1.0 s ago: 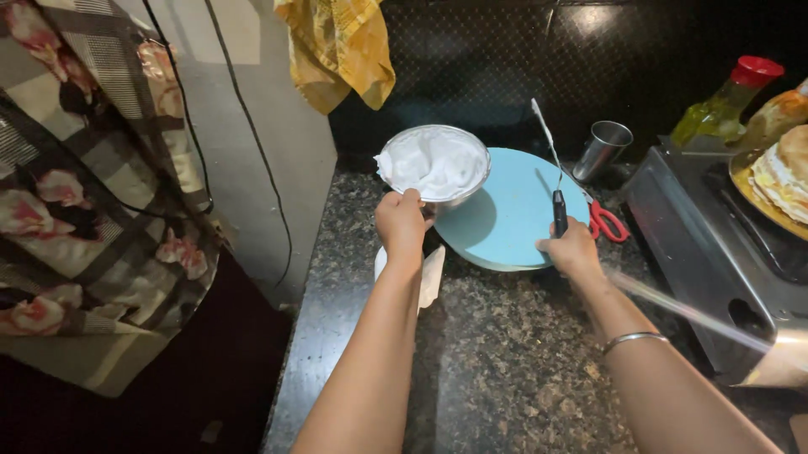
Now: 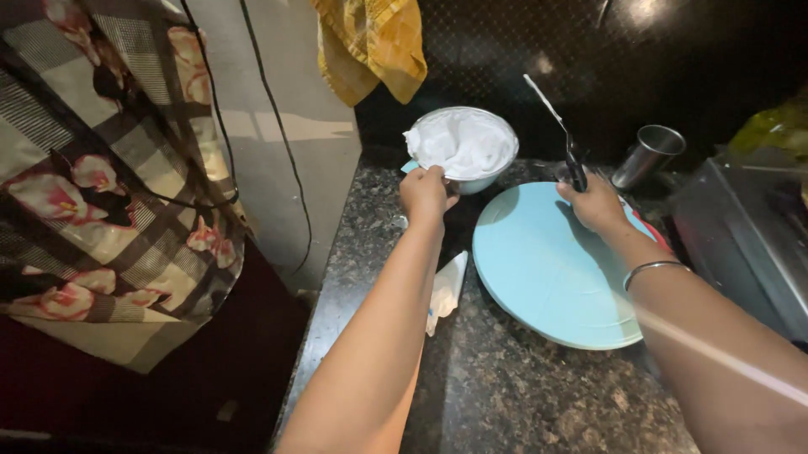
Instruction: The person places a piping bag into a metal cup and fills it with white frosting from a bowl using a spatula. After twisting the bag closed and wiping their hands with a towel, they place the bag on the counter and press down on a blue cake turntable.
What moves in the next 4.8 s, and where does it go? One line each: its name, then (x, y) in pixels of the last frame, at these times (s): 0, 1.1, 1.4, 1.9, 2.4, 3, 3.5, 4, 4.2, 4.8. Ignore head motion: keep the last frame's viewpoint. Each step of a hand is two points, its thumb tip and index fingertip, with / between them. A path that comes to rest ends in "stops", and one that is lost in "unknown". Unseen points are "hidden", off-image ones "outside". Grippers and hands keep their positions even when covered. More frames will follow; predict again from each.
metal bowl of white frosting: (463, 148) (534, 147) (534, 168) (529, 174) stops
black-handled offset spatula: (567, 139) (607, 97) (596, 109) (558, 129) (544, 137) stops
blue cake turntable: (568, 265) (558, 283) stops
yellow towel: (370, 42) (370, 42) (370, 42) (370, 42) (370, 42) (370, 42) (370, 42) outside outside outside
left hand: (439, 170)/(442, 180) (503, 164)/(503, 175) (493, 180)/(490, 187) (494, 193)/(474, 201) (490, 214)/(479, 223) (465, 159)/(455, 164) (481, 38)/(436, 27) (452, 3)/(430, 14) outside/(425, 4) outside
right hand: (558, 186)/(569, 178) (587, 164)/(594, 176) (579, 176)/(590, 180) (569, 187)/(587, 187) (561, 187)/(580, 172) (559, 141)/(581, 126) (501, 33)/(516, 22) outside/(489, 7) outside outside

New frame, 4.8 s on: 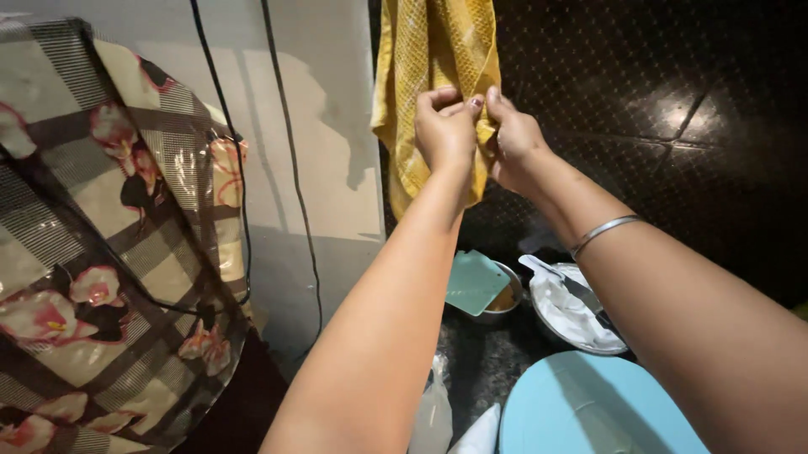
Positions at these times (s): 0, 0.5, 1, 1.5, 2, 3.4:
yellow towel: (436, 82) (412, 93) (415, 66) (431, 61) (429, 85) (428, 112)
left hand: (477, 96)/(457, 97) (463, 91)/(452, 88) (445, 77)/(449, 97) (442, 80)/(441, 108) (504, 193)/(509, 209) (610, 415)/(595, 377)
right hand: (491, 89)/(469, 88) (480, 71)/(462, 97) (464, 50)/(446, 50) (505, 119)/(482, 126) (573, 215)/(546, 210) (615, 413)/(627, 376)

